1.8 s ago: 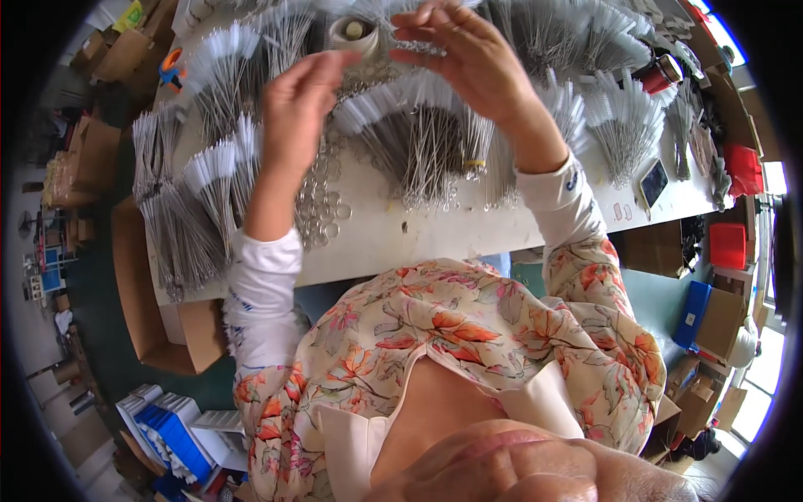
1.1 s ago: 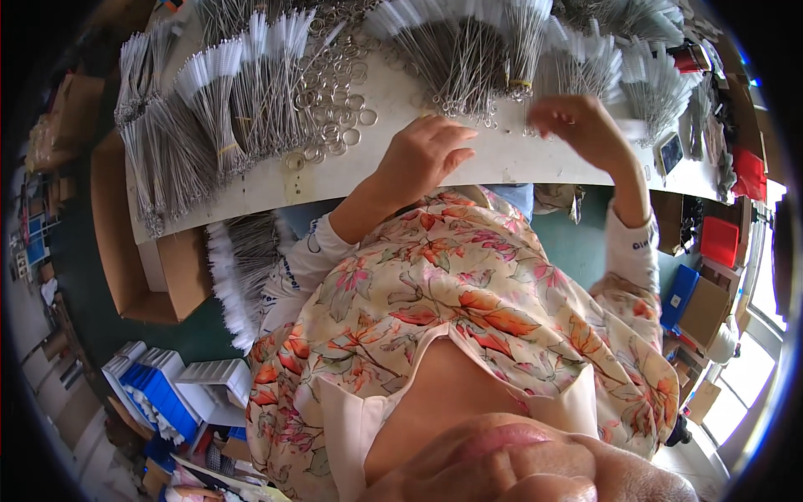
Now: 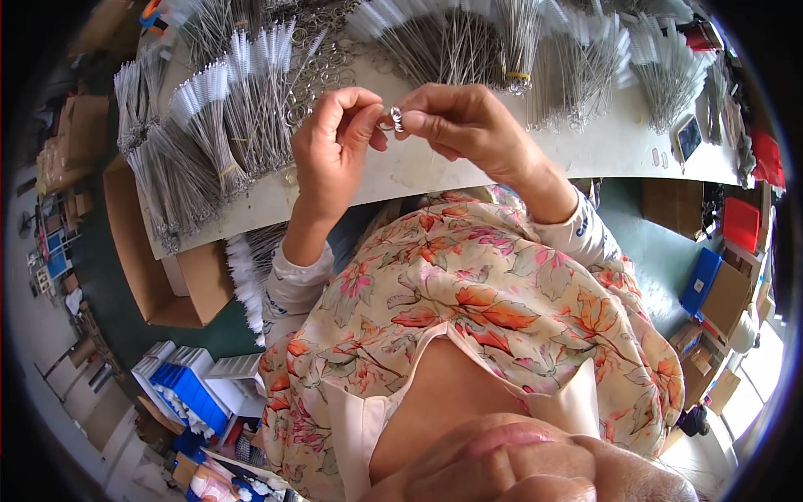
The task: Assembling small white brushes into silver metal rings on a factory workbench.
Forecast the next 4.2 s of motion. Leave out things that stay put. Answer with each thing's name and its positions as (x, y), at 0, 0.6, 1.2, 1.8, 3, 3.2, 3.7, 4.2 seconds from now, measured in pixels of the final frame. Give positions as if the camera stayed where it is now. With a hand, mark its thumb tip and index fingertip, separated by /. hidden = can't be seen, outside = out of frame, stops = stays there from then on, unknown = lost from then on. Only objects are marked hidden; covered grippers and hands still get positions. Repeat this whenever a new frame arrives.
bunch of white wire brushes: (464, 125) (526, 120) (413, 109) (402, 129) (441, 164) stops
silver metal ring: (386, 120) (386, 137) (376, 100) (363, 108) (348, 156) (347, 163) stops
small white wire brush: hidden hidden hidden hidden hidden hidden (122, 173) (142, 112)
left hand: (375, 109)/(376, 106) (374, 136)/(385, 117) (368, 118)/(349, 83) (349, 114)/(346, 84) (174, 125)/(171, 126) (174, 176)/(173, 181) (143, 173)/(145, 171) (160, 121)/(173, 109)
right hand: (409, 119)/(403, 131) (418, 160)/(407, 151) (391, 98)/(383, 113) (389, 139)/(388, 142) outside (624, 26)/(615, 20) (606, 29)/(606, 27) (663, 69)/(662, 69)

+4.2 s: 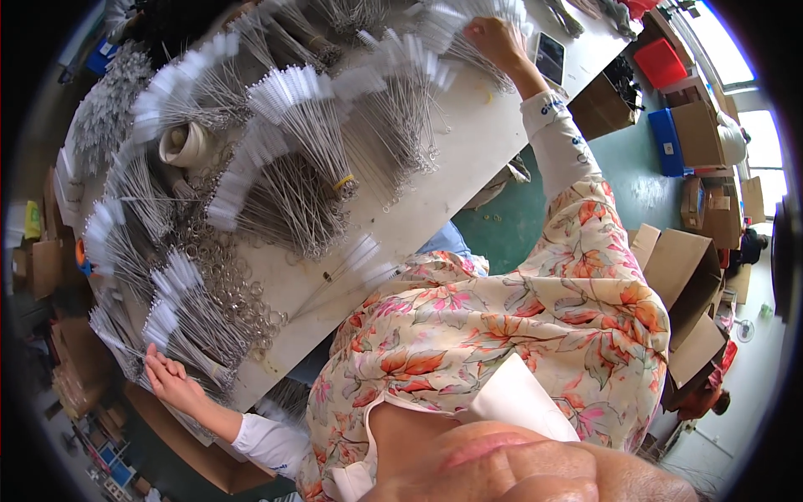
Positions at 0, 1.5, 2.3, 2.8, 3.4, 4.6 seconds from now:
bunch of white wire brushes: (345, 279) hidden (334, 283) (286, 306) (264, 332) (216, 340)
silver metal ring: (281, 320) hidden (258, 328) (255, 326) (222, 342) (203, 349)
left hand: (148, 354)/(151, 340) (316, 335)/(300, 328) (258, 327)/(260, 320) (261, 326)/(247, 312) (217, 345)/(202, 321) (184, 357)/(193, 332)
right hand: (473, 26)/(474, 25) (310, 320)/(320, 323) (298, 324)/(293, 319) (278, 315)/(282, 317) (247, 326)/(238, 318) (234, 335)/(229, 332)

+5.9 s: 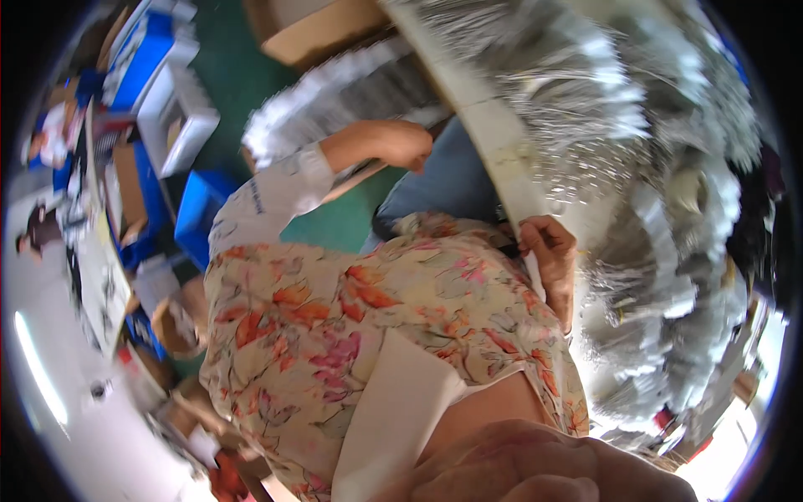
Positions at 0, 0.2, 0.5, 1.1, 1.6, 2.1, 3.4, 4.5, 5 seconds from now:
bunch of white wire brushes: hidden hidden hidden hidden (669, 97) (710, 109) (699, 168) (559, 357) (580, 364)
left hand: (416, 173)/(411, 165) (516, 112)/(516, 113) outside unknown
right hand: (525, 228)/(522, 224) (578, 251)/(577, 246) (659, 336)/(659, 330) (712, 203)/(711, 208) (750, 295)/(746, 287) (705, 307)/(698, 310) (751, 333)/(748, 323) (544, 321)/(544, 319) (552, 320)/(557, 321)

